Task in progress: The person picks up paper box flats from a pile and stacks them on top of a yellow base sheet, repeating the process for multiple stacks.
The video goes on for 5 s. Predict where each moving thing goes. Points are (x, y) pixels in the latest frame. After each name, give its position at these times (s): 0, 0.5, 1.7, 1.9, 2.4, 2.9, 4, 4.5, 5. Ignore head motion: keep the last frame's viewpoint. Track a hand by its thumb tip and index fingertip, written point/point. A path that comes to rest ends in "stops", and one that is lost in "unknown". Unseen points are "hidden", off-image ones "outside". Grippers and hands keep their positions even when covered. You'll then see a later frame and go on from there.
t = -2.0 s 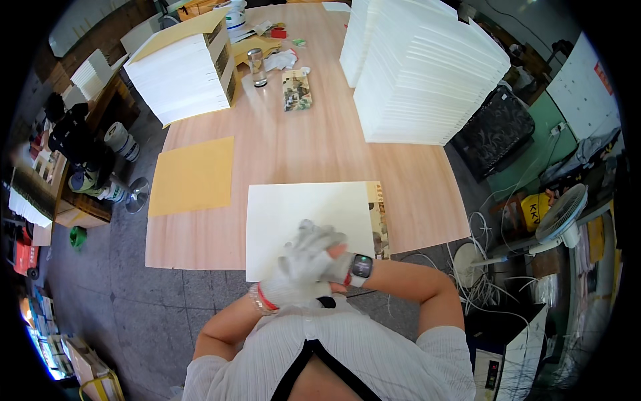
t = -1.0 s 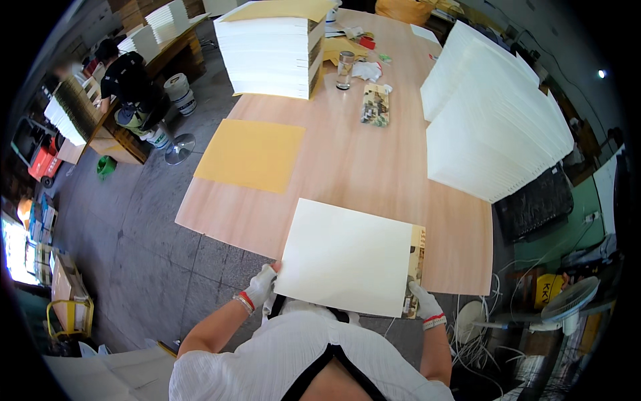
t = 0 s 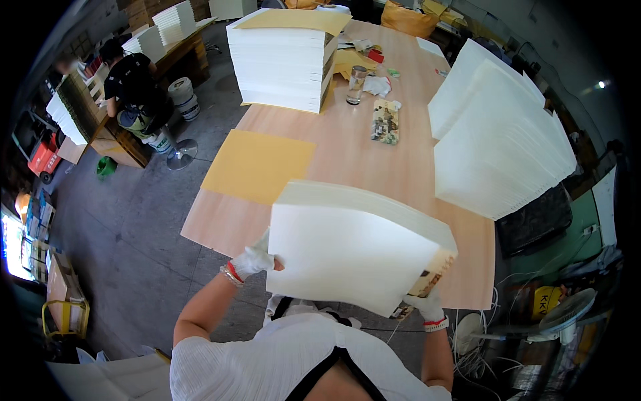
stack of white box flats with printed edge: (359, 251) (337, 253) (255, 154) (256, 159) (280, 177) (387, 256) (394, 276) stops
yellow paper cover sheet: (293, 20) (293, 20) (293, 20) (293, 20) (293, 20) (293, 20) (297, 22) (293, 70) (266, 171)
left hand: (284, 266)/(294, 234) (259, 251)/(266, 231) (202, 136)/(217, 140) (207, 142)/(221, 144) (226, 164)/(234, 164) (348, 230)/(344, 226) (284, 33)/(288, 23) (265, 105)/(268, 102) (263, 213)/(262, 212)
right hand: (404, 298)/(415, 277) (383, 296)/(391, 274) (302, 156)/(307, 160) (302, 160)/(308, 165) (344, 195)/(343, 194) (440, 287)/(431, 287) (445, 289)/(436, 291) (444, 298)/(434, 299) (446, 298)/(436, 298)

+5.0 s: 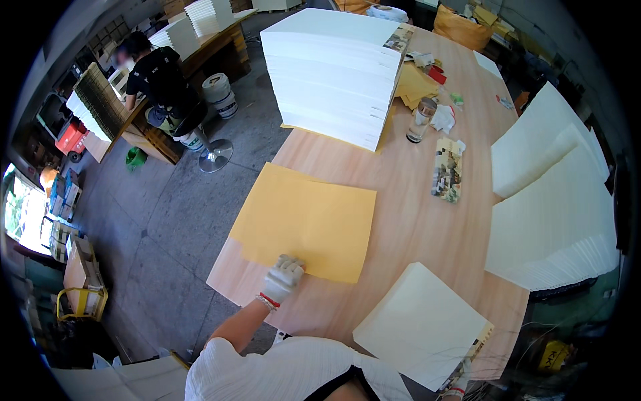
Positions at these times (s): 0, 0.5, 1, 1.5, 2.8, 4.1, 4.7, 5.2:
stack of white box flats with printed edge: (423, 326) (424, 322) (426, 323) (425, 324) (427, 328) (401, 342) (410, 341) (411, 340)
yellow paper cover sheet: (306, 223) (307, 223) (307, 222) (309, 225) (321, 223) (310, 228) stops
left hand: (299, 271)/(298, 271) (300, 272)/(299, 271) (305, 269)/(302, 270) (306, 273)/(304, 273) (316, 279)/(315, 267) (334, 362)/(328, 351) (344, 285)/(346, 276) (347, 279)/(347, 275)

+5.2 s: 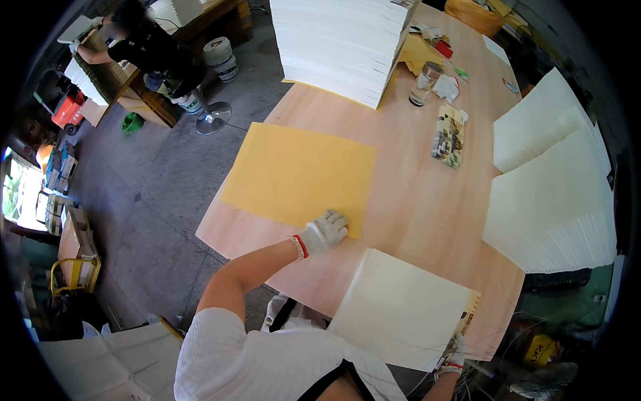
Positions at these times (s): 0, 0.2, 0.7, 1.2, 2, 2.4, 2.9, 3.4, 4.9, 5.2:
stack of white box flats with printed edge: (403, 310) (403, 309) (404, 308) (404, 309) (396, 309) (390, 315) (390, 317) (323, 200) (308, 163) (309, 164)
yellow paper cover sheet: (301, 177) (301, 177) (300, 177) (306, 171) (291, 210) stops
left hand: (341, 235)/(342, 231) (340, 233)/(339, 231) (346, 230)/(342, 230) (342, 231)/(342, 227) (331, 315)/(324, 303) (334, 316)/(321, 299) (341, 303)/(339, 281) (246, 170)/(257, 170) (244, 150)/(255, 155) (245, 147)/(254, 153)
right hand: (456, 334)/(450, 332) (456, 333)/(450, 330) (458, 332)/(452, 330) (459, 333)/(451, 330) (450, 334)/(445, 333) (451, 333)/(447, 333) (442, 343)/(439, 335) (414, 225)/(411, 217) (368, 174)/(369, 175) (368, 175)/(371, 177)

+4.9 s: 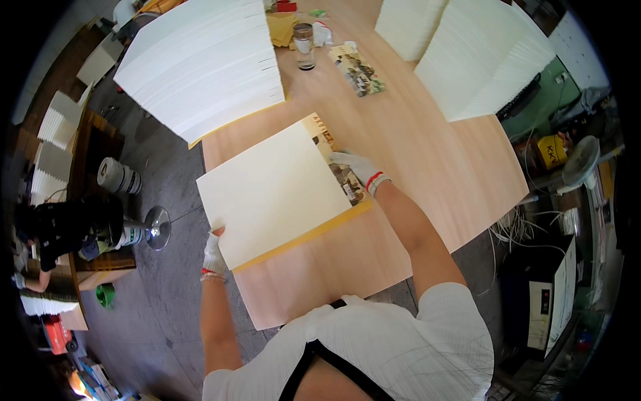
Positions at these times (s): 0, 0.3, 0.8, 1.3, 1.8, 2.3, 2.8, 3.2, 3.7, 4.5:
stack of white box flats with printed edge: hidden hidden hidden hidden hidden hidden hidden (496, 15) (498, 28) (511, 88)
left hand: (219, 230)/(229, 224) (217, 226)/(227, 223) (214, 213)/(223, 214) (192, 220)/(190, 217) (214, 239)/(221, 231) (207, 241)/(219, 232) (284, 165)/(280, 153) (454, 49)/(446, 48) outside (477, 78)/(462, 62)
right hand: (334, 155)/(331, 154) (335, 155)/(334, 154) (334, 163)/(335, 161) (347, 160)/(341, 160) (359, 206)/(356, 181) (364, 240)/(350, 243) (522, 151)/(518, 143) (541, 74)/(544, 70) (543, 74)/(541, 64) (566, 136)/(554, 119)

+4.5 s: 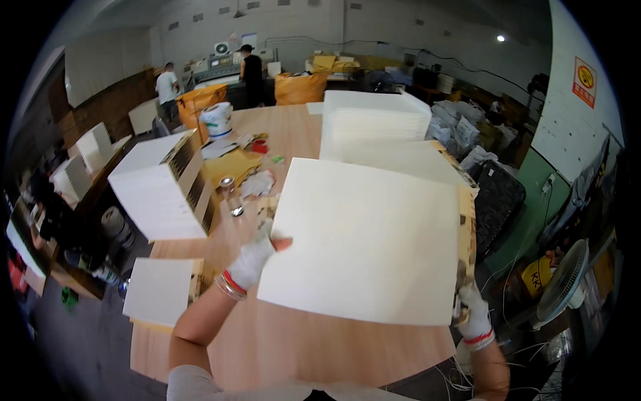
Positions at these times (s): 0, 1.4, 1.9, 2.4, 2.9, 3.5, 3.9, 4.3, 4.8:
stack of white box flats with printed edge: (369, 244) (286, 357) (304, 368) (283, 391) (269, 367) (260, 360) (260, 357) (271, 346) (225, 347)
left hand: (288, 243)/(288, 225) outside/(271, 398) (259, 393)/(261, 389) (231, 373)/(239, 367) (213, 387)/(204, 359) (211, 388)/(172, 345) (216, 385)/(187, 342) (223, 379)/(204, 346) (176, 334)/(181, 326)
right hand: (465, 290)/(457, 266) (302, 301)/(308, 281) (358, 330)/(360, 324) outside/(361, 386) (343, 374)/(341, 356) (344, 370)/(339, 351) (343, 371)/(338, 353) (351, 362)/(345, 341) (314, 331)/(309, 315)

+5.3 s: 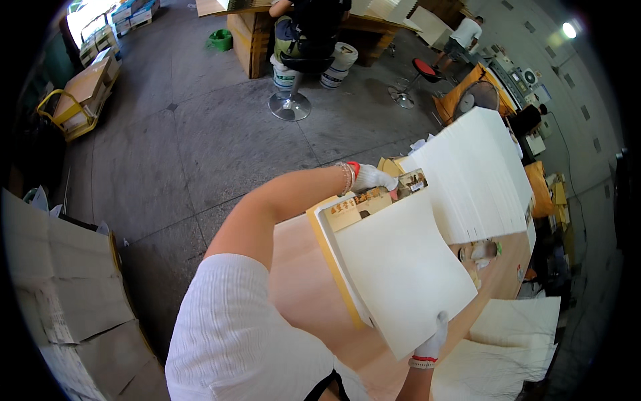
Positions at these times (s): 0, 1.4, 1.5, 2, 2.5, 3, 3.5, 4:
stack of white box flats with printed edge: (401, 261) (396, 247) (396, 246) (405, 257) stops
stack of white box flats with printed edge: hidden hidden hidden (503, 382) (503, 382) (503, 382) (502, 384) (487, 393)
left hand: (399, 191)/(394, 194) (331, 186)/(335, 187) (330, 184)/(335, 186) (320, 160)/(330, 176) (274, 151)/(279, 151) (487, 339)/(488, 332) (526, 346)/(521, 346) (516, 347)/(512, 344)
right hand: (442, 313)/(434, 299) (416, 292)/(411, 284) (414, 290)/(409, 283) (434, 320)/(426, 307) (386, 355)/(379, 349) outside outside outside

